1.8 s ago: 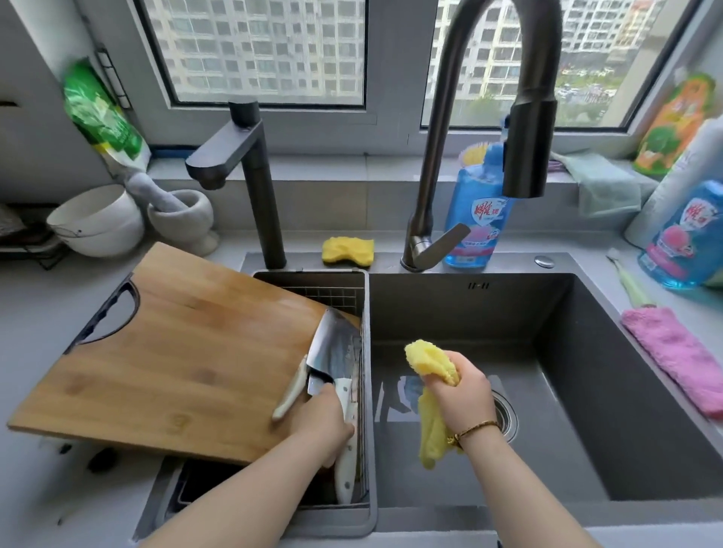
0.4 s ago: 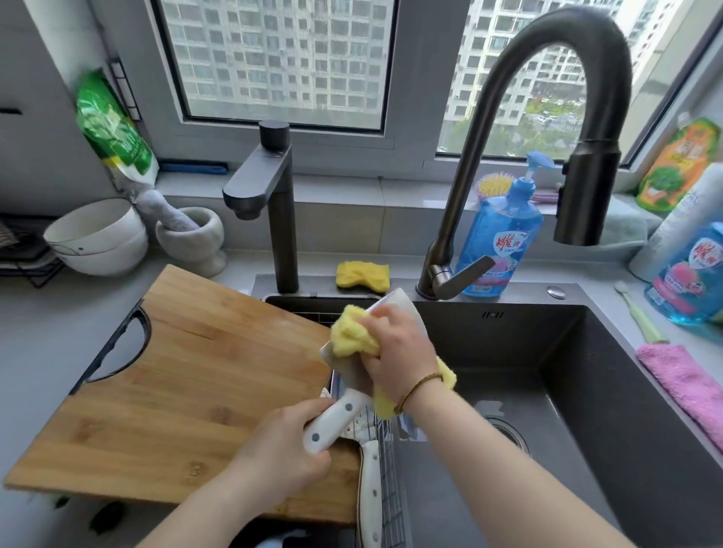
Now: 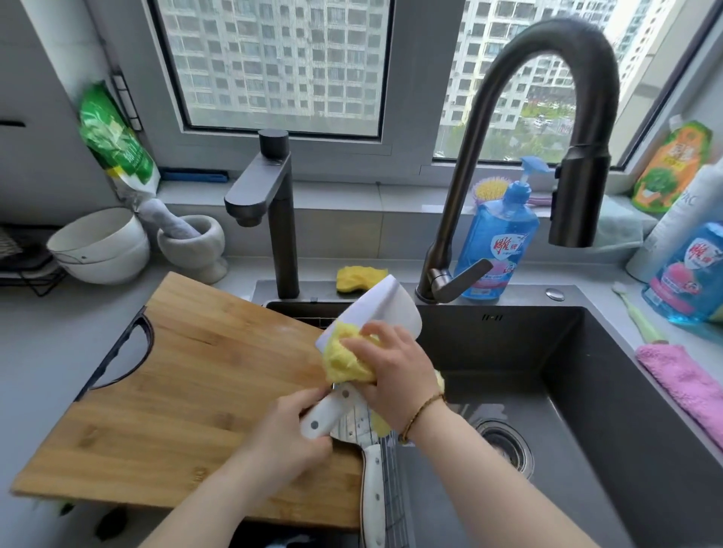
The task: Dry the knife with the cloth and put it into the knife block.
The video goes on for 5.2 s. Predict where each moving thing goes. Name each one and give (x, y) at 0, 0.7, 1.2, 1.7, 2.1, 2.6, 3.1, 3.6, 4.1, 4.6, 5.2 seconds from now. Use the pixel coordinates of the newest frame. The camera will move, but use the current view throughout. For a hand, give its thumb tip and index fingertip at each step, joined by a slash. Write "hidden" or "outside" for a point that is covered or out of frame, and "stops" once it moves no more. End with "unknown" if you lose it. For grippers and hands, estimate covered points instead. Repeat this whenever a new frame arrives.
yellow cloth: (348, 359) (396, 364) (428, 332) (416, 329) (405, 329) (377, 378) (384, 403) (348, 362) (163, 465) hidden hidden
white-handled cleaver: (356, 353) (365, 354) (362, 376) (350, 368) (351, 361) (352, 354) (355, 366) (299, 391) outside hidden hidden
left hand: (331, 432)/(346, 398) (362, 424)/(348, 392) (339, 439)/(345, 440) (325, 433)/(343, 407) (319, 372)/(345, 391) (339, 395)/(349, 377) (340, 447)/(331, 448) (283, 476)/(277, 459) outside unknown
right hand: (349, 381)/(344, 350) (401, 322)/(410, 314) (438, 305)/(435, 283) (431, 312)/(425, 283) (421, 319)/(409, 287) (388, 323)/(379, 329) (382, 341)/(387, 336) (330, 349)/(328, 335) (127, 416)/(130, 398) unknown

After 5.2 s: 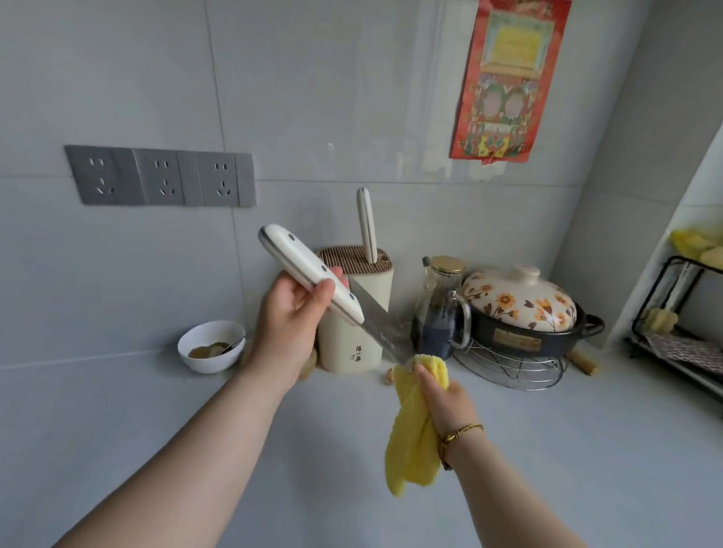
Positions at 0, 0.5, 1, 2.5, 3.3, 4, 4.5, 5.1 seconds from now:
yellow cloth: (413, 427) (413, 387) (419, 384) (419, 392) (472, 422) hidden hidden hidden
white-handled cleaver: (352, 307) (309, 171) (337, 194) (350, 225) (351, 227) hidden hidden hidden
left hand: (338, 278)/(336, 269) (304, 118)/(304, 113) (330, 132)/(328, 146) (363, 208)/(350, 208) (351, 245)/(354, 244) outside unknown
right hand: (416, 361)/(422, 382) (407, 339)/(407, 345) (413, 344)/(415, 346) (410, 354)/(411, 356) (462, 377)/(469, 376) unknown

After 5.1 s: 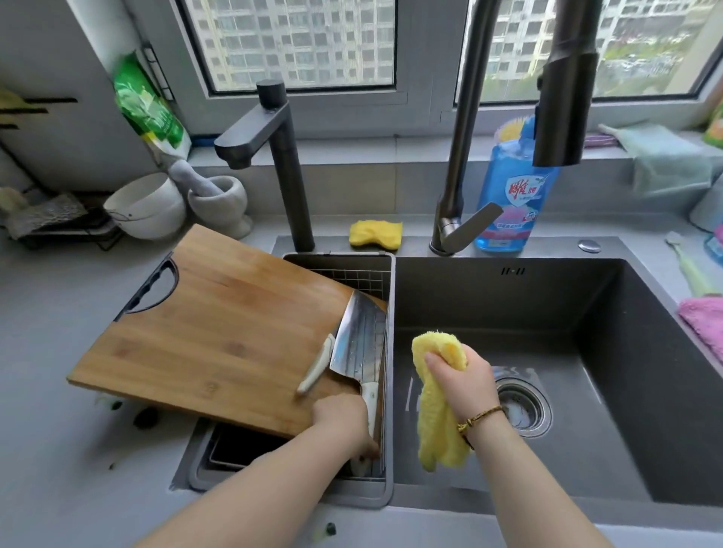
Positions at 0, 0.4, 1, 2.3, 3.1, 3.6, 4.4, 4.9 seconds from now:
yellow cloth: (437, 400) (430, 402) (418, 394) (305, 286) (313, 307) (270, 334) (357, 268) (338, 309)
white-handled cleaver: (363, 364) (351, 352) (335, 343) (278, 314) (281, 296) (275, 278) (276, 289) (294, 293)
left hand: (374, 441)/(356, 424) (348, 417)/(339, 402) (329, 378)/(318, 396) (255, 397)/(251, 382) (260, 387)/(262, 370) (261, 366)/(260, 370) (249, 390)/(252, 363) (248, 375)/(254, 348)
right hand: (424, 351)/(427, 356) (418, 350)/(421, 359) (415, 356)/(419, 356) (305, 275)/(295, 248) (324, 321)/(307, 291) (297, 333)/(262, 301) (372, 260)/(356, 226) (335, 257)/(356, 248)

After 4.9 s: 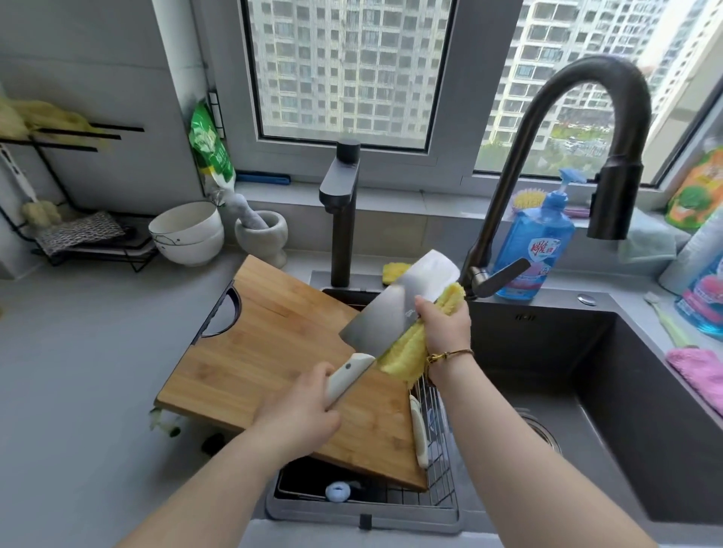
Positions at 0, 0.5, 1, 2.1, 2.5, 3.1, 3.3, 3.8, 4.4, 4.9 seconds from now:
yellow cloth: (413, 342) (382, 304) (385, 308) (383, 341) (364, 327) (298, 342) (282, 418) outside hidden hidden
white-handled cleaver: (382, 325) (374, 319) (368, 326) (356, 319) (349, 311) (279, 372) (205, 431) hidden hidden hidden
left hand: (336, 400)/(338, 375) (349, 360)/(354, 375) (332, 349)/(359, 373) (312, 344)/(349, 368) (310, 339)/(344, 362) (267, 376)/(257, 404) (189, 439)/(176, 445) unknown
right hand: (416, 296)/(430, 289) (391, 313)/(381, 280) (406, 318)/(381, 280) (411, 364)/(376, 330) (385, 339)/(352, 302) (298, 370)/(265, 313) (227, 406)/(206, 381) outside unknown

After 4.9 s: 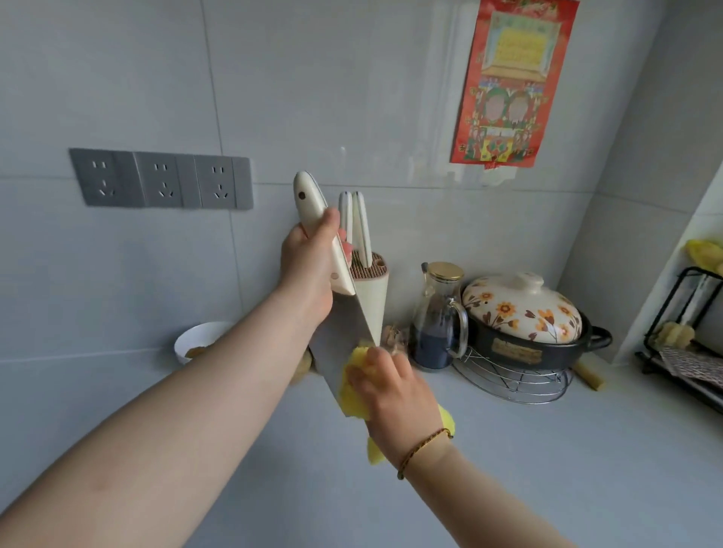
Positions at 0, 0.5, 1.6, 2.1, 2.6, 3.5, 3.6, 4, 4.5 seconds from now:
yellow cloth: (361, 395) (384, 405) (394, 399) (399, 398) (407, 396) (409, 393) (411, 393) (408, 396) (419, 399)
white-handled cleaver: (340, 303) (297, 180) (320, 184) (325, 189) (322, 189) (324, 189) (325, 184) (326, 223) (324, 237)
left hand: (332, 206)/(336, 223) (286, 49)/(289, 93) (321, 99)/(322, 132) (331, 109)/(330, 140) (323, 105)/(324, 138) (324, 103)/(324, 138) (327, 97)/(326, 131) (332, 174)/(333, 200) (328, 209)/(327, 221)
right hand: (368, 424)/(349, 386) (383, 403)/(376, 356) (398, 389)/(387, 358) (402, 388)/(394, 358) (411, 389)/(403, 357) (411, 383)/(405, 351) (413, 384)/(407, 352) (411, 386)/(399, 363) (421, 387)/(411, 362)

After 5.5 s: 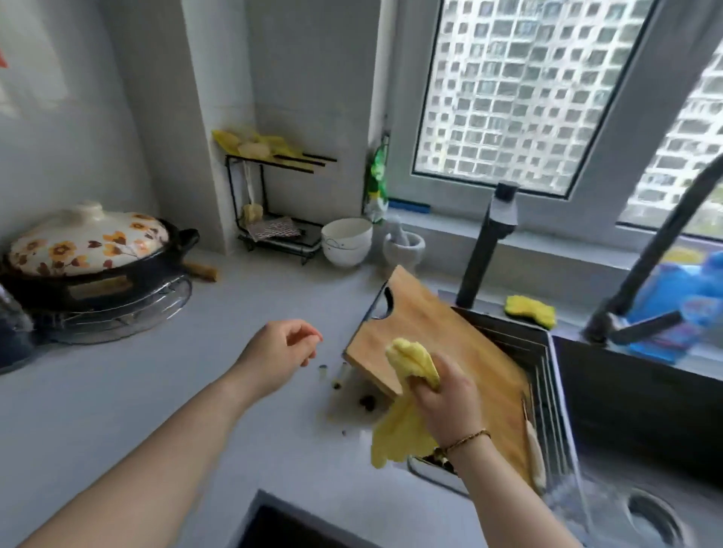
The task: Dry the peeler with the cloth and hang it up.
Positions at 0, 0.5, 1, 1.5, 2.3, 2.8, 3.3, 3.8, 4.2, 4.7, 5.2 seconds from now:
yellow cloth: (404, 404) (634, 461) (641, 471) (630, 471) (594, 421) (539, 343) (559, 363) (556, 357) (535, 376) (502, 368) (319, 386)
small white paring knife: (532, 445) (532, 445) (532, 445) (533, 443) (522, 386) (505, 362) (491, 354) (505, 364) (506, 350) (475, 350) (285, 361)
left hand: (315, 337)/(321, 347) (550, 455)/(539, 457) (568, 481)/(532, 447) (554, 479)/(532, 440) (516, 382)/(524, 393) (498, 360)/(514, 358) (478, 356)/(484, 343) (497, 360)/(499, 345) (489, 351)/(493, 339) (465, 372)/(472, 344) (284, 383)/(246, 371)
right hand: (403, 364)/(402, 360) (631, 422)/(629, 417) (643, 440)/(638, 432) (633, 440)/(627, 432) (600, 404)/(591, 388) (546, 366)/(541, 329) (572, 352)/(581, 325) (573, 363)/(553, 332) (548, 347)/(546, 350) (500, 330)/(505, 336) (314, 331)/(314, 345)

